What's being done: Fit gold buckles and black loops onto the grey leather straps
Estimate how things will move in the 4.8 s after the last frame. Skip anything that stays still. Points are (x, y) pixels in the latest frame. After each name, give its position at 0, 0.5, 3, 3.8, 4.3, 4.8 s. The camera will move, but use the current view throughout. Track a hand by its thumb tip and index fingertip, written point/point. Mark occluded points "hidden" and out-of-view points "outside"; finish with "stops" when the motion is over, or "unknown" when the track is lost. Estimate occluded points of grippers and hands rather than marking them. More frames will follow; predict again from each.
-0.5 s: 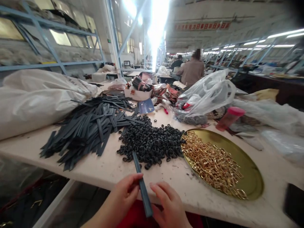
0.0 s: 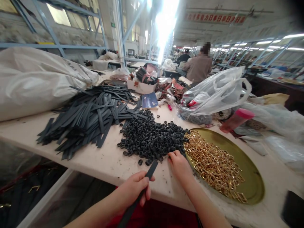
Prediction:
grey leather strap: (140, 193) (143, 199) hidden hidden (163, 204) (165, 204)
left hand: (148, 178)/(154, 181) (152, 187)/(158, 182) unknown

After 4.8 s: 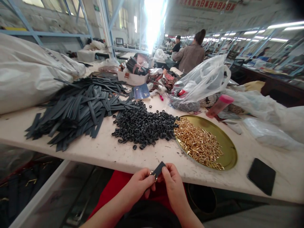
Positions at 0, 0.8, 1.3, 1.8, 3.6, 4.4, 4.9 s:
grey leather strap: (155, 174) (155, 167) (151, 156) (157, 160) (152, 174) (154, 178) (150, 156)
gold buckle: (154, 175) (152, 166) hidden hidden (165, 172) hidden hidden
black loop: hidden hidden (167, 140) (159, 157) (154, 174) hidden hidden
left hand: (157, 177)/(155, 182) (155, 168)/(154, 166) (153, 155)/(153, 159) (161, 159)/(158, 165) (161, 181)/(161, 174) (156, 180)/(155, 189) (103, 129)/(104, 128)
right hand: (163, 167)/(162, 171) (162, 154)/(161, 160) (168, 140)/(167, 142) (168, 152)/(161, 155) (159, 173)/(158, 172) (160, 177)/(157, 177) (160, 155)/(161, 151)

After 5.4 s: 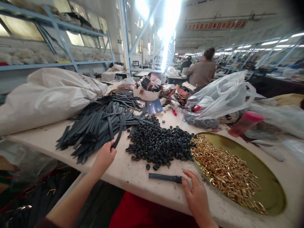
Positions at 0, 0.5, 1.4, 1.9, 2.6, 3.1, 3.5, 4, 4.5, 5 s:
grey leather strap: (118, 136) (163, 218) (158, 205) (165, 221) (172, 202) (179, 192) (176, 183) (177, 194) (174, 194) (172, 190)
gold buckle: hidden hidden hidden hidden hidden hidden hidden hidden (201, 165) (175, 185)
black loop: hidden (173, 172) (179, 172) (184, 188) (183, 196) hidden hidden hidden hidden hidden
left hand: (115, 149)/(117, 145) (172, 211)/(174, 202) (164, 196)/(168, 190) (173, 203)/(180, 206) (173, 205)/(172, 216) (178, 195)/(177, 186) (174, 185)/(176, 192) (177, 196)/(174, 205) (175, 196)/(173, 204) (175, 194)/(179, 196)
right hand: (183, 179)/(183, 174) (177, 171)/(171, 171) (181, 169)/(176, 169) (186, 186)/(182, 183) (185, 198)/(183, 193) (179, 198)/(180, 179) (208, 152)/(207, 152) (205, 162)/(204, 162) (203, 165)/(200, 166) (176, 186)/(171, 182)

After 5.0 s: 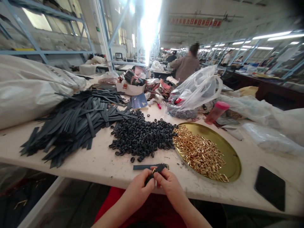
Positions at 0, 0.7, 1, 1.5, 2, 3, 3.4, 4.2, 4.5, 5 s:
grey leather strap: (151, 177) (152, 180) (153, 188) (141, 177) (146, 164) (147, 183) (147, 184) (149, 197) (152, 204) (155, 201)
gold buckle: (154, 172) (151, 179) (153, 190) hidden hidden hidden (145, 178) (167, 187) (165, 201) (168, 201)
black loop: hidden hidden hidden hidden hidden hidden (152, 182) (155, 194) hidden hidden
black loop: hidden hidden hidden (154, 155) (154, 158) (153, 177) (155, 180) (158, 192) (159, 188) (161, 182)
left hand: (153, 180)/(157, 181) (154, 179)/(152, 186) (155, 194)/(151, 202) (144, 177)/(146, 180) (146, 166)/(146, 172) (151, 181)/(153, 187) (148, 184)/(148, 176) (154, 200)/(153, 198) (156, 211)/(156, 203) (156, 207)/(157, 209)
right hand: (155, 173)/(151, 170) (157, 178)/(155, 181) (154, 188)/(158, 191) (155, 155)/(155, 157) (153, 158)/(152, 157) (155, 175)/(153, 175) unknown

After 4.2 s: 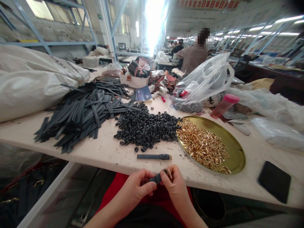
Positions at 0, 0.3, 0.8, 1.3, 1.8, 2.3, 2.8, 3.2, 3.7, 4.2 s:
grey leather strap: (152, 181) (154, 187) (158, 185) (152, 164) (151, 155) stops
grey leather strap: hidden hidden hidden hidden (92, 112) (159, 174) (144, 172) (143, 171) (154, 159) (156, 167)
gold buckle: (169, 174) (167, 185) (170, 186) hidden hidden hidden (174, 163) stops
black loop: (157, 179) hidden hidden hidden hidden hidden (165, 157) (165, 157) hidden hidden
black loop: (160, 177) (162, 174) (164, 170) (165, 166) (167, 164) (169, 162) (170, 160) stops
black loop: hidden hidden hidden hidden hidden hidden (166, 139) (167, 143) (167, 152) (164, 161)
left hand: (157, 184)/(156, 182) (158, 193)/(158, 187) (158, 190)/(159, 192) (140, 148)/(141, 147) (100, 120)/(97, 116) (136, 184)/(147, 178) (151, 162)/(152, 162) (149, 164)/(151, 162) (154, 160)/(157, 165) (152, 170)/(152, 177)
right hand: (161, 171)/(164, 174) (159, 185)/(159, 187) (163, 181)/(159, 182) (160, 165)/(164, 153) (157, 160)/(159, 150) (168, 157)/(168, 158) (167, 140)/(167, 141) (168, 143)/(167, 142) (168, 152)/(169, 152) (165, 160)/(165, 158)

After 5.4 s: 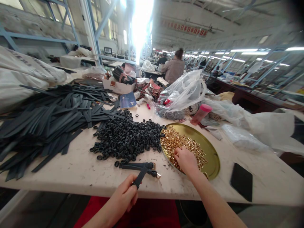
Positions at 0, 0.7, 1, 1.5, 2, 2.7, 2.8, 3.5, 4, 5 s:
grey leather strap: (138, 179) (141, 191) (142, 189) (140, 189) (136, 179) (135, 195) (136, 195) (143, 195) (141, 206) (136, 181)
gold buckle: hidden hidden hidden (156, 165) (146, 183) (149, 184) (148, 184) (142, 196) (138, 206) hidden
left hand: (137, 186)/(140, 186) (142, 195)/(140, 202) (144, 192)/(141, 200) (152, 168)/(150, 177) (144, 181)/(144, 184) (139, 196)/(139, 203) (138, 197)/(137, 207) (144, 198)/(140, 204) (142, 211)/(137, 216) (137, 180)/(139, 185)
right hand: (176, 154)/(177, 154) (173, 157)/(171, 157) (171, 156)/(170, 157) (158, 165)/(158, 171) (147, 193)/(148, 181) (150, 185)/(151, 180) (150, 184)/(150, 179) (146, 190)/(144, 194) (143, 204)/(145, 208) (159, 155)/(159, 156)

